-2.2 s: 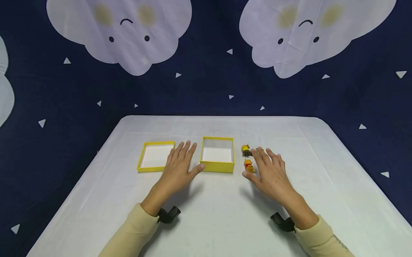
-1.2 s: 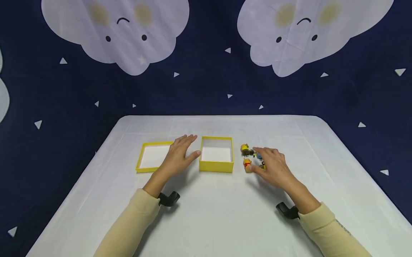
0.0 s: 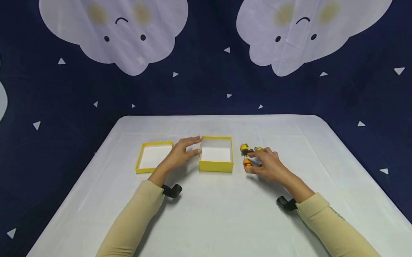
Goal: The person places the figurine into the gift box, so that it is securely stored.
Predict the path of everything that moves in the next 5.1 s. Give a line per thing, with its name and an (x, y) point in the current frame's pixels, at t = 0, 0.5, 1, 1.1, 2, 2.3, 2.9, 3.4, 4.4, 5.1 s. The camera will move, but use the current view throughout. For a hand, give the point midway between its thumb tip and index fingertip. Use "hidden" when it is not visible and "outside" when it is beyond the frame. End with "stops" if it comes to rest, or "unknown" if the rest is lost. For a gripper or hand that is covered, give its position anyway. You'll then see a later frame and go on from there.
Winnie the Pooh figurine with red shirt: (247, 164) (247, 164) (247, 165) (247, 165) (244, 167) (244, 167) (243, 167) (245, 164) (234, 150) (217, 147)
right hand: (249, 163) (249, 163) (248, 163) (248, 164) (245, 167) (245, 166) (244, 167) (246, 164) (235, 149) (218, 147)

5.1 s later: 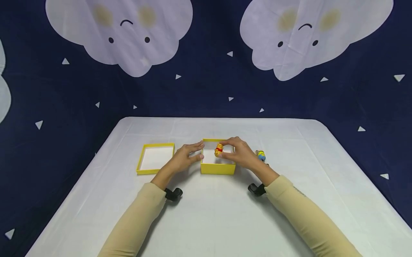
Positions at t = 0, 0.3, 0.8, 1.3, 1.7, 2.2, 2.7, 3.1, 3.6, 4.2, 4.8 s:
Winnie the Pooh figurine with red shirt: (219, 150) (214, 150) (209, 152) (207, 156) (206, 159) (206, 160) stops
right hand: (220, 149) (215, 150) (210, 152) (207, 156) (206, 159) (206, 161) (207, 161) (207, 162) (206, 162) (206, 162) (206, 156)

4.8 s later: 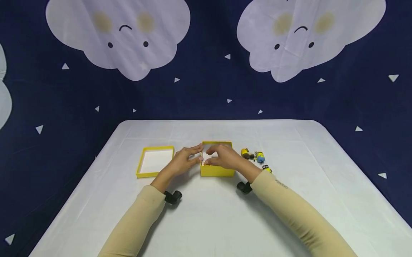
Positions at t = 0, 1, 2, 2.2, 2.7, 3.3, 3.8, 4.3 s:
yellow minion figurine with black goggles and dark outfit: (267, 170) (267, 170) (267, 170) (267, 170) (266, 171) (267, 171) (267, 171) (260, 164)
right hand: (206, 158) (234, 149) (261, 164) (262, 166) (265, 170) (266, 171) (265, 171) (260, 164)

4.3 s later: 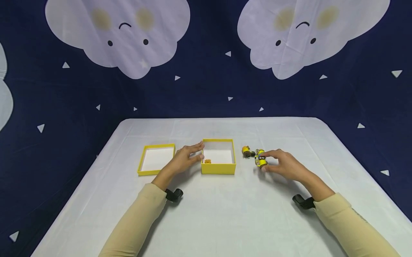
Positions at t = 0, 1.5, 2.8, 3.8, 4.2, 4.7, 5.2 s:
yellow minion figurine with black goggles and dark outfit: (261, 161) (233, 152) (225, 157) (224, 161) stops
right hand: (262, 162) (232, 152) (224, 157) (225, 161) stops

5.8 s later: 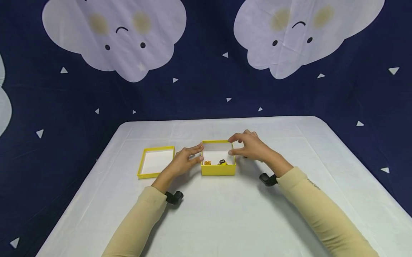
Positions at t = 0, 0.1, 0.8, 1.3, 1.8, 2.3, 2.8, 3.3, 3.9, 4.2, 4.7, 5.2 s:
yellow minion figurine with blue overalls: (261, 153) (261, 153) (261, 153) (261, 153) (261, 154) (262, 154) (264, 155) (264, 154) (262, 152) (256, 147) (242, 144) (228, 144)
right hand: (229, 148) (232, 146) (250, 144) (257, 150) (258, 153) (260, 153) (264, 154) (265, 154) (262, 151) (257, 147) (242, 143) (228, 143)

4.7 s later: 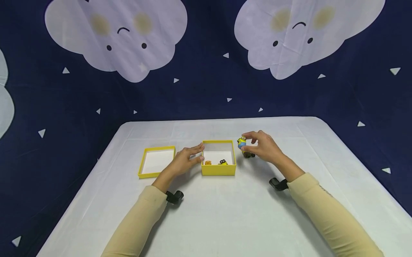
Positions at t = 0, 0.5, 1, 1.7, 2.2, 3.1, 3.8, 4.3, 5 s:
yellow minion figurine with blue overalls: (242, 143) (228, 144) (217, 146) (211, 150) (210, 153) stops
right hand: (242, 143) (229, 143) (218, 146) (212, 150) (209, 153) (208, 154) (209, 154) (209, 154) (212, 149)

